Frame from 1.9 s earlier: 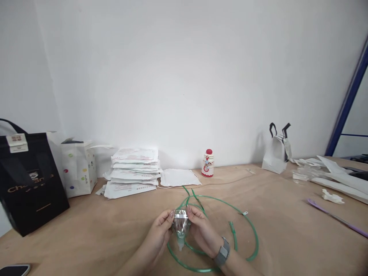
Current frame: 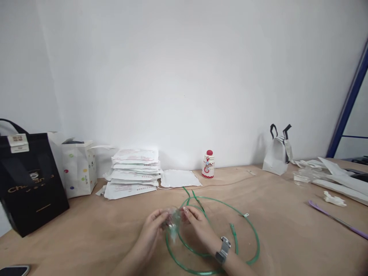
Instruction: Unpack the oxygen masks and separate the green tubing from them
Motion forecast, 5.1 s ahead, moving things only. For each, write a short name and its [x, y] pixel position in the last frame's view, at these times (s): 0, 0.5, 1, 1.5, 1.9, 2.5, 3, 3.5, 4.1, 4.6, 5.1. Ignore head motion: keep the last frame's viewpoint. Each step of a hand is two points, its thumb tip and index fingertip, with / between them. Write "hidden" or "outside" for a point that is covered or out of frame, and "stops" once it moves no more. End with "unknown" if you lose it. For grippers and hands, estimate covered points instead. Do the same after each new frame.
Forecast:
clear oxygen mask: [174, 220] [142, 206] [152, 211] [172, 222] [170, 221] [169, 221] [169, 217] [173, 228] stops
green elastic strap: [200, 204] [199, 223] [200, 224] [202, 194] [208, 207] [206, 207] [206, 209] [209, 209] stops
left hand: [168, 209]/[168, 212] [148, 203]/[140, 202] [153, 203]/[151, 208] [161, 211]/[162, 212] [167, 223]/[168, 214] [162, 218]/[164, 214] [164, 214]/[162, 209] [168, 218]/[169, 216] stops
right hand: [184, 207]/[181, 211] [200, 208]/[204, 210] [199, 202]/[198, 201] [194, 207]/[185, 198] [185, 215]/[182, 208] [184, 211]/[181, 208] [183, 213]/[182, 207] [179, 220]/[183, 225] [181, 219]/[183, 225] [182, 217]/[184, 224] [181, 220]/[183, 227]

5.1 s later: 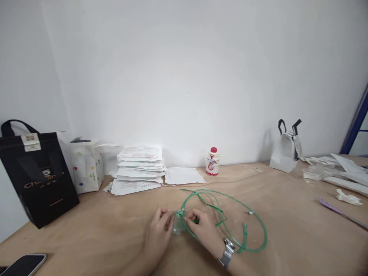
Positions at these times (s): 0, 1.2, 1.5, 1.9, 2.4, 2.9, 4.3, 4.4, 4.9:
clear oxygen mask: [178, 223] [179, 224] [181, 225] [180, 228] [180, 229] [181, 231] [178, 219] [179, 219] [189, 207]
green elastic strap: [215, 207] [215, 207] [215, 207] [215, 206] [215, 207] [216, 207] [211, 205] [211, 205] [207, 203]
left hand: [172, 217]/[176, 214] [173, 220]/[175, 224] [174, 222]/[176, 228] [174, 214]/[178, 216] [178, 220]/[180, 220] [179, 220]/[179, 222] [175, 215]/[176, 222] [175, 216]/[176, 223] [173, 213]/[173, 222]
right hand: [186, 217]/[188, 224] [185, 216]/[183, 221] [186, 215]/[183, 207] [187, 217]/[181, 215] [190, 218]/[180, 216] [189, 220]/[179, 216] [183, 218]/[186, 228] [184, 217]/[187, 227] [192, 205]/[194, 215]

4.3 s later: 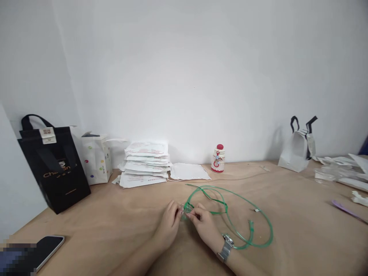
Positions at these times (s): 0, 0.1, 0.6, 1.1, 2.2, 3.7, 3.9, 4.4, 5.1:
clear oxygen mask: [185, 212] [185, 212] [194, 201] [183, 214] [185, 223] [166, 201] [166, 201] [165, 201] [173, 205]
green elastic strap: [217, 201] [217, 201] [213, 199] [217, 207] [203, 221] [194, 208] [195, 221] [193, 217] [195, 219]
left hand: [181, 208]/[182, 215] [181, 209]/[182, 216] [179, 207]/[179, 215] [180, 205]/[175, 205] [179, 212]/[182, 212] [164, 198]/[162, 207] [164, 198]/[162, 207] [163, 198]/[161, 206] [170, 198]/[167, 206]
right hand: [189, 212]/[192, 221] [190, 211]/[193, 221] [198, 200]/[200, 210] [185, 218]/[185, 225] [208, 191]/[205, 189] [216, 187]/[210, 191] [208, 195]/[205, 200] [212, 196]/[209, 200] [208, 191]/[205, 186]

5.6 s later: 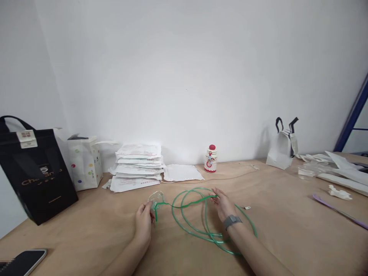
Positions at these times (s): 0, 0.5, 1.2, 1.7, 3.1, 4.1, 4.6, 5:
clear oxygen mask: [156, 203] [159, 205] [179, 222] [179, 220] [182, 225] [184, 229] stops
green elastic strap: [183, 207] [187, 214] [194, 231] [191, 236] [194, 243] [199, 245] [202, 254] [202, 253]
left hand: [153, 201]/[151, 210] [157, 201]/[156, 209] [172, 212]/[174, 209] [174, 213]/[175, 214] [175, 219]/[179, 217] [177, 220]/[180, 214] [178, 221]/[182, 220] [179, 220]/[180, 214]
right hand: [214, 189]/[217, 188] [223, 184]/[222, 183] [189, 200]/[190, 206] [185, 206]/[186, 212] [184, 210]/[183, 208] [182, 222]/[186, 220] [183, 214]/[190, 220] [184, 218]/[187, 219]

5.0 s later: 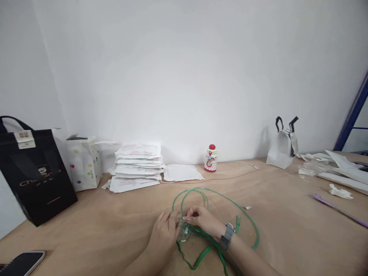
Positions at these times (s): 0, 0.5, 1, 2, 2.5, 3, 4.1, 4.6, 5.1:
clear oxygen mask: [183, 230] [183, 229] [187, 236] [178, 211] [175, 211] [165, 209] [179, 218] [156, 209] [157, 209]
green elastic strap: [202, 254] [202, 252] [204, 263] [194, 231] [187, 229] [156, 197] [163, 199] [159, 193] [149, 199]
small white tape band: [248, 207] [248, 207] [248, 207] [220, 196] [206, 191] [197, 196] [188, 198] [212, 181] [164, 206]
left hand: [179, 220]/[180, 214] [179, 222]/[183, 206] [182, 228]/[189, 211] [172, 218]/[178, 202] [175, 218]/[179, 215] [161, 202]/[162, 202] [177, 210]/[175, 210] [153, 202]/[152, 206] [154, 201]/[154, 205]
right hand: [184, 218]/[188, 219] [187, 216]/[188, 217] [189, 202]/[193, 209] unknown

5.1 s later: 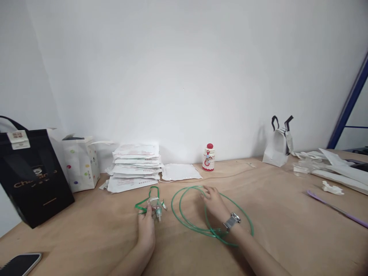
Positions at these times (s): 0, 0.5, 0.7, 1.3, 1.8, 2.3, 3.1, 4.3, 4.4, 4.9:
clear oxygen mask: [155, 208] [156, 207] [157, 207] [147, 205] stops
green elastic strap: [147, 199] [146, 199] [146, 199] [138, 195] stops
green tubing: [212, 216] [199, 210] [200, 207] [206, 196] [187, 203] [179, 199] [169, 198] [180, 202] [181, 204] [185, 204]
left hand: [152, 201]/[152, 204] [154, 200]/[153, 203] [154, 200]/[154, 203] [144, 196]/[134, 193] [175, 208]/[176, 208] [174, 210]/[171, 204] [173, 206]/[171, 201] [177, 206]/[182, 223] stops
right hand: [201, 194]/[200, 187] [187, 233]/[180, 205] [195, 222]/[182, 205] [196, 193]/[198, 198] [179, 228]/[172, 229] [183, 215]/[184, 216] [182, 205]/[176, 211] [201, 186]/[200, 191] [203, 186]/[202, 190] [212, 182]/[212, 184]

